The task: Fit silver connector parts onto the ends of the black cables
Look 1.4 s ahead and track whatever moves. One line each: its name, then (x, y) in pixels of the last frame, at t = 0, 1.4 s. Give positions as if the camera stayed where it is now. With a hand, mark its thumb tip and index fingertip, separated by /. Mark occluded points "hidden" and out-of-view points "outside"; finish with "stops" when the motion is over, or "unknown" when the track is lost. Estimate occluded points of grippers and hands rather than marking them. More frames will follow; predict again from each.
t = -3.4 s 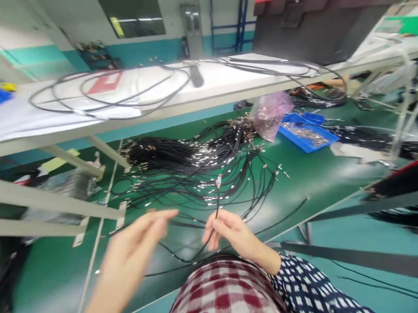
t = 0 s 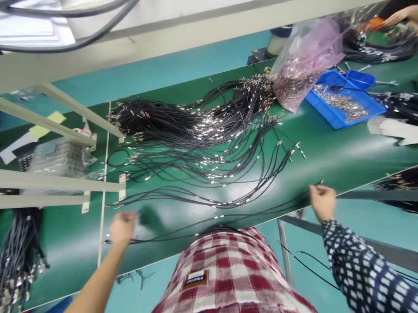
black cable with silver connector ends: (219, 218) (201, 242)
left hand: (146, 208)/(144, 209) (196, 193)/(193, 188)
right hand: (308, 182)/(306, 183) (257, 162)/(253, 164)

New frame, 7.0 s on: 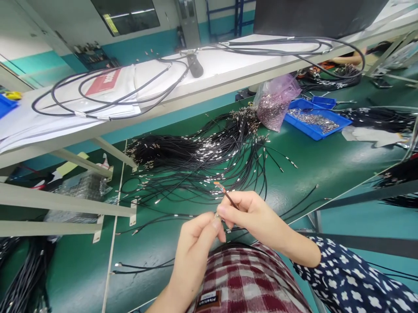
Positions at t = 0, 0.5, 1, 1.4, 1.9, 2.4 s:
black cable with silver connector ends: (238, 237) (213, 254) (209, 253) (213, 248) (211, 251) (219, 248)
left hand: (218, 218)/(223, 245) (204, 201)/(208, 207) (208, 201)/(212, 219) (210, 203)/(208, 226) (218, 211)/(215, 218) (211, 210)/(222, 213)
right hand: (215, 209)/(231, 224) (223, 216)/(231, 243) (219, 226)/(222, 249) (221, 225)/(220, 243) (221, 223)/(222, 242) (235, 203)/(228, 220)

